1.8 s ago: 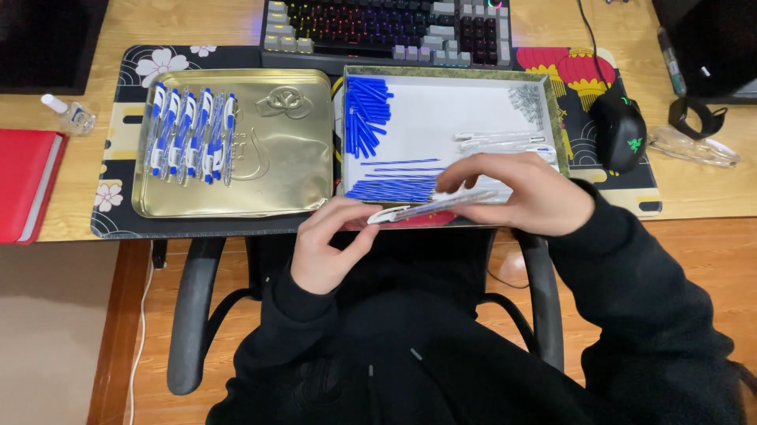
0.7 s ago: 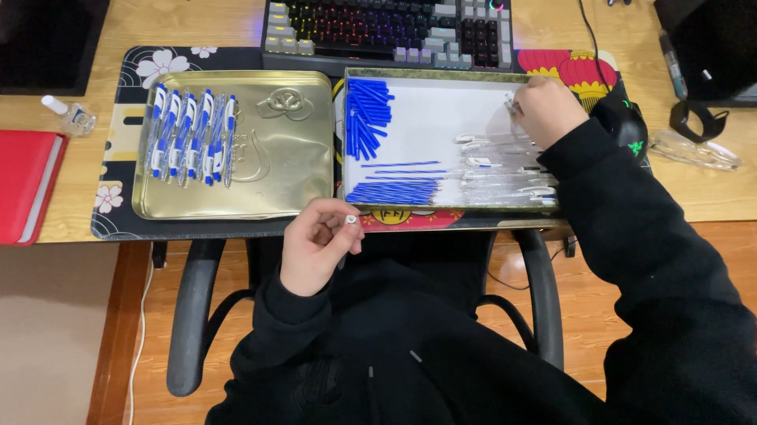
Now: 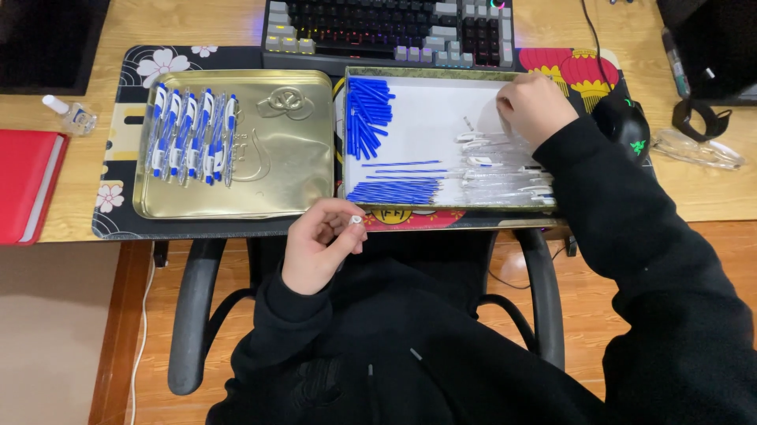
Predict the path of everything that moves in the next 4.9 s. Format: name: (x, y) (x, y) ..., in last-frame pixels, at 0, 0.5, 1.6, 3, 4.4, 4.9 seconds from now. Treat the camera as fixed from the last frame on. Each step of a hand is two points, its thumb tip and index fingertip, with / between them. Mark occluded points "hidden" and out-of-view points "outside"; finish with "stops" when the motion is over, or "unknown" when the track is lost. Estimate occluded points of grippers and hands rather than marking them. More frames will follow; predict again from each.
thin blue ink refill: (402, 163) (402, 163) (402, 163) (396, 166) (405, 178) (402, 185)
left hand: (361, 226)/(362, 216) (363, 227)/(364, 216) (376, 233)/(384, 213) (380, 231)/(381, 216) (367, 216)/(368, 208) (367, 215)/(370, 206)
right hand: (504, 96)/(510, 117) (504, 96)/(499, 92) (511, 69)/(516, 78) (396, 172)/(399, 159) (424, 160)/(410, 145) (420, 168)/(404, 157)

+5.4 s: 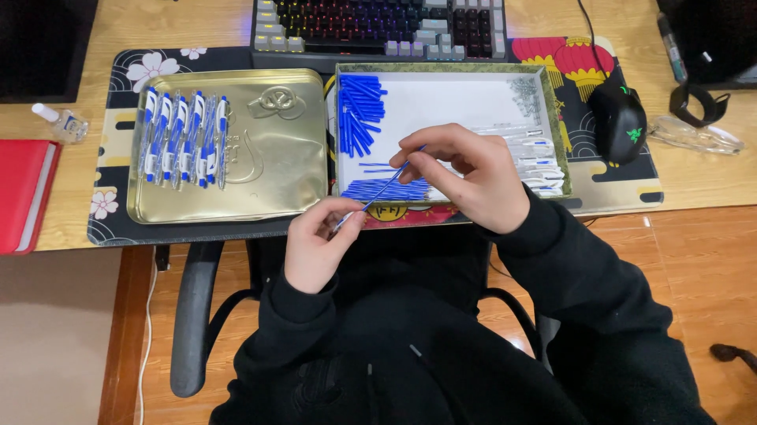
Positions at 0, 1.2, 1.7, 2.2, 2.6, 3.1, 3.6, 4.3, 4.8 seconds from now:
clear pen barrel with white clip: (336, 228) (338, 222) (336, 223) (338, 223) (338, 223) (339, 234) (343, 239) (348, 237) (360, 224)
blue plastic pen plunger: hidden hidden hidden hidden (388, 178) (387, 211) (388, 217) (380, 212) (375, 209)
left hand: (361, 212)/(362, 204) (363, 211)/(356, 196) (362, 212)/(358, 198) (364, 212)/(360, 200) (363, 210)/(361, 199) (373, 222)/(376, 205) (378, 226)/(381, 214) (382, 226)/(384, 217) (375, 222)/(374, 200)
right hand: (413, 155)/(398, 146) (369, 149)/(365, 138) (367, 130)/(363, 125) (380, 123)/(372, 112) (402, 179)/(388, 170) (407, 205)/(393, 202) (403, 217)/(397, 207) (395, 235)/(376, 226) (397, 230)/(378, 180)

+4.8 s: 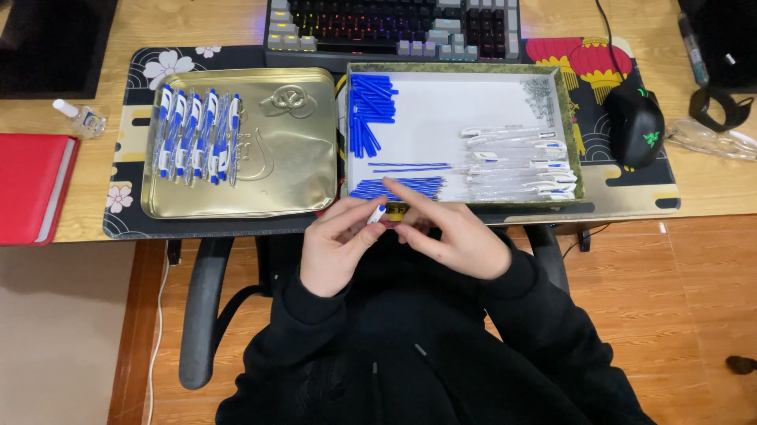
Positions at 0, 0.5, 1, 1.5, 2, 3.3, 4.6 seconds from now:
clear pen barrel with white clip: (367, 223) (352, 214) (354, 216) (298, 216) (269, 163) (263, 146) (238, 141)
blue plastic pen plunger: (382, 209) (361, 204) (359, 203) (273, 200) (247, 182) hidden hidden
left hand: (382, 222)/(381, 200) (357, 211)/(364, 193) (363, 217)/(352, 181) (283, 204)/(290, 187) (263, 172)/(253, 166) (257, 167)/(253, 158) (253, 162)/(247, 161)
right hand: (403, 230)/(386, 180) (412, 232)/(390, 202) (407, 241)/(384, 221) (405, 247)/(383, 237) (400, 253)/(382, 244) (392, 262)/(374, 254) (454, 201)/(438, 191)

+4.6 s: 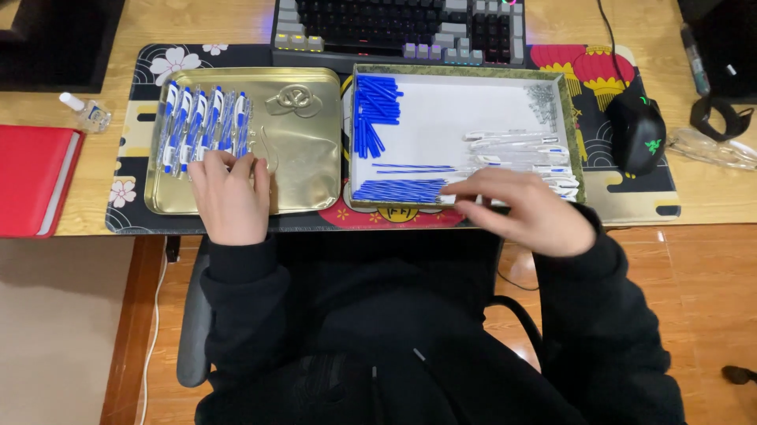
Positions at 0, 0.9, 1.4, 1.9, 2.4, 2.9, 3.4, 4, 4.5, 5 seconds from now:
clear pen barrel with white clip: (503, 135) (500, 137) (501, 131) (503, 122) (400, 226) (361, 243) (358, 246) (354, 243) (355, 243) (355, 235)
left hand: (257, 160)/(251, 159) (294, 178)/(300, 173) (299, 178)/(304, 171) (301, 179)/(308, 173) (390, 235)/(386, 215) (366, 228)/(374, 229) (366, 228)/(373, 228) (365, 226)/(372, 226) (366, 226)/(374, 226) (368, 226)/(380, 219)
right hand: (457, 204)/(440, 193) (488, 136)/(489, 132) (489, 136)/(487, 127) (501, 125)/(498, 116) (410, 228)/(404, 224) (507, 128)/(513, 121) (502, 136)/(503, 132) (522, 119)/(526, 107) (534, 119)/(531, 115) (538, 104)/(535, 97)

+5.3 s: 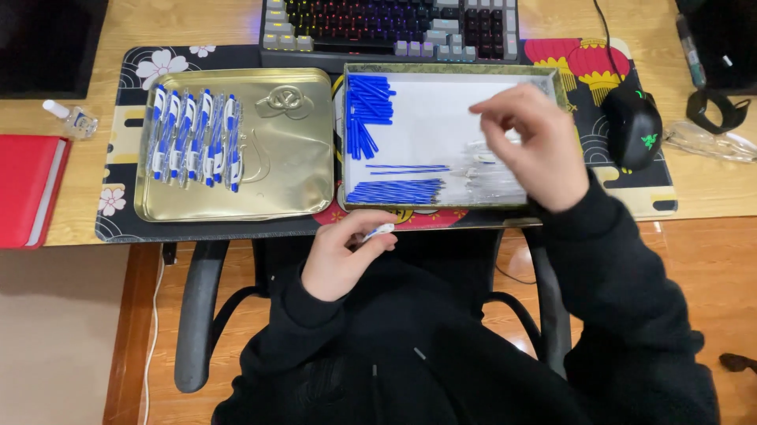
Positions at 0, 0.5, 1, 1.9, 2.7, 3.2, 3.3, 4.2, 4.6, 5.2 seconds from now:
clear pen barrel with white clip: (369, 236) (368, 240) (366, 233) (358, 226) (358, 226) (356, 228) (356, 230) (347, 225) stops
thin blue ink refill: hidden hidden hidden hidden (389, 177) (407, 178) (405, 202) hidden hidden hidden
left hand: (393, 236)/(397, 217) (396, 240)/(396, 225) (389, 233)/(387, 217) (373, 224)/(375, 208) (374, 225)/(377, 209) (378, 223)/(382, 209) (378, 223)/(381, 211) (368, 217)/(365, 198) (366, 218)/(360, 205) (369, 222)/(367, 210)
right hand: (486, 122)/(474, 108) (399, 236)/(392, 234) (397, 225)/(396, 218) (397, 186)/(401, 186) (399, 176)/(401, 173) (409, 186)/(413, 127) (409, 201)/(420, 149) (394, 194)/(386, 160) (399, 127)/(397, 119) (376, 135)/(372, 133)

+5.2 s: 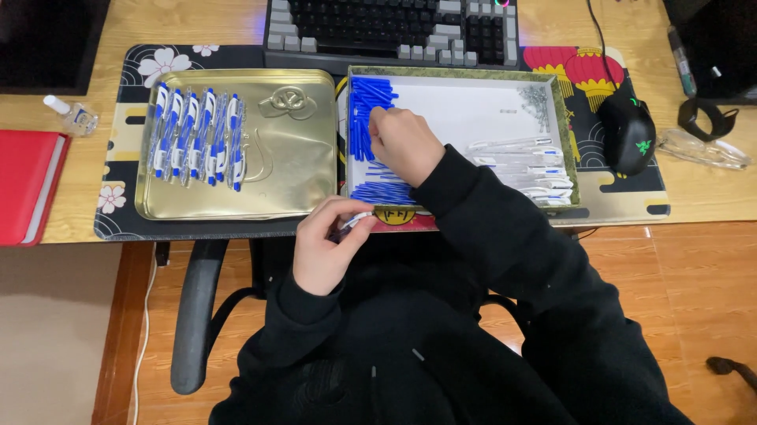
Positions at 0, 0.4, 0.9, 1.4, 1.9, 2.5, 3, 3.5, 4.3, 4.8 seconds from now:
clear pen barrel with white clip: (349, 224) (350, 225) (351, 228) (373, 244) (373, 241) (370, 240) (364, 236) (348, 223) (289, 151) (263, 134)
blue plastic pen plunger: hidden hidden (407, 156) (414, 232) (418, 225) (407, 227) (385, 217) (363, 208) (313, 127) (273, 103)
left hand: (374, 220)/(372, 208) (376, 216)/(374, 206) (378, 220)/(375, 208) (401, 236)/(403, 227) (398, 233)/(399, 228) (397, 231)/(400, 222) (394, 228)/(393, 220) (364, 221)/(361, 202) (287, 159)/(293, 143) (275, 146)/(272, 130)
right hand: (378, 136)/(374, 134) (384, 135)/(378, 125) (407, 166)/(402, 158) (421, 229)/(414, 224) (427, 231)/(417, 210) (416, 227)/(410, 220) (406, 242)/(389, 220) (425, 236)/(408, 197) (420, 246)/(398, 221) (416, 248)/(395, 220)

